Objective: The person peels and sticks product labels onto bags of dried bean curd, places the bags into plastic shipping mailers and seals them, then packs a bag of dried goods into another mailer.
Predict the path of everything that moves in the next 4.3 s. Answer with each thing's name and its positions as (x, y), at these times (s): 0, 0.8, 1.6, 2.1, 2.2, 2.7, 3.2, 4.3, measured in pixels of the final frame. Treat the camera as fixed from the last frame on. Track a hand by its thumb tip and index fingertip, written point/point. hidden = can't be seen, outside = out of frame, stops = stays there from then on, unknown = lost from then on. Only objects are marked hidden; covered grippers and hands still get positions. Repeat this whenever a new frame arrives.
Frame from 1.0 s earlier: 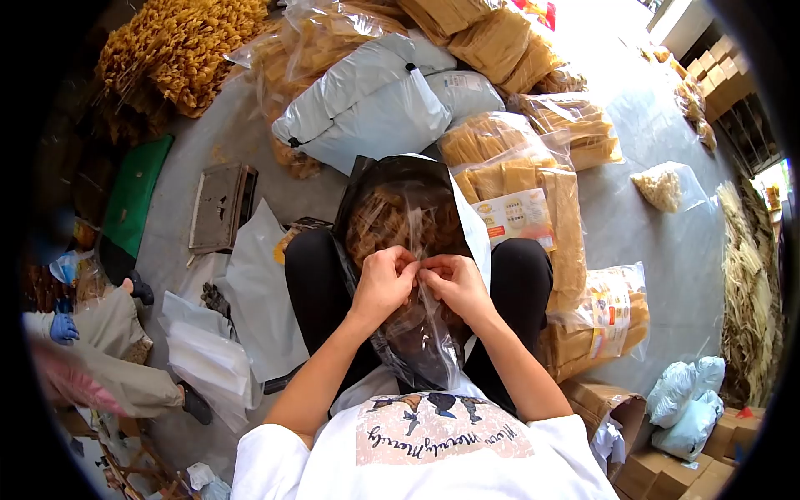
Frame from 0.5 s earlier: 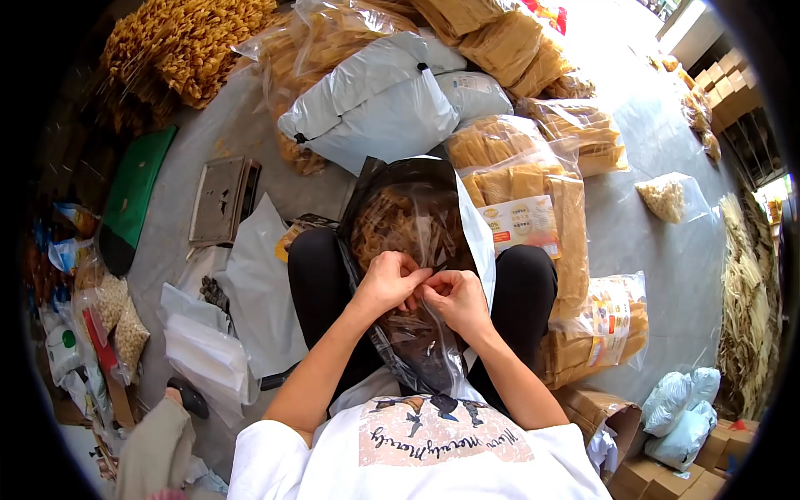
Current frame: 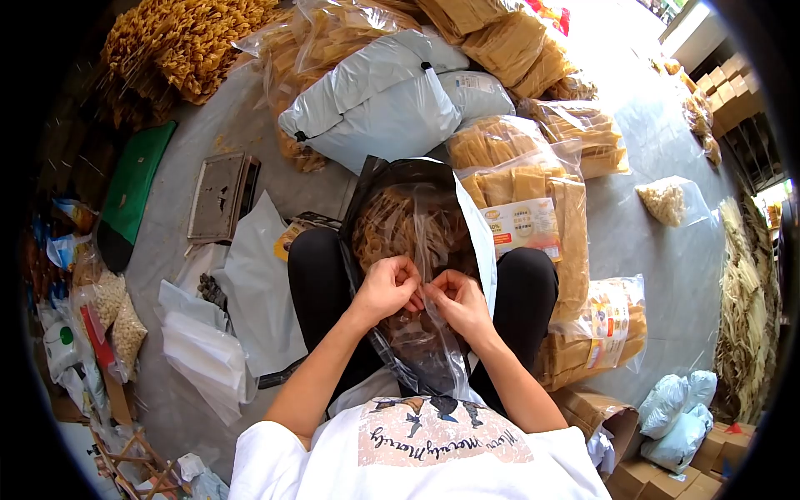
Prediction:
clear bag of brown dried goods: (412, 252) (412, 252) (421, 270) (417, 267) (418, 271) (419, 268) (413, 261) (402, 282)
white plastic mailer with black lining: (416, 269) (416, 269) (424, 277) (421, 279) (421, 278) (424, 279) (416, 283) (406, 282)
left hand: (420, 277)/(418, 283) (412, 278)/(411, 283) (451, 396)/(464, 368) (442, 376)/(444, 367) (447, 371)/(447, 365) (444, 343)/(439, 351) (444, 354)/(444, 348) (335, 267)/(323, 275)
right hand: (425, 288)/(429, 292) (432, 281)/(438, 280) (473, 383)/(474, 375) (473, 375)/(467, 358) (469, 375)/(465, 359) (473, 375)/(472, 374) (457, 388)/(456, 387) (483, 283)/(493, 254)

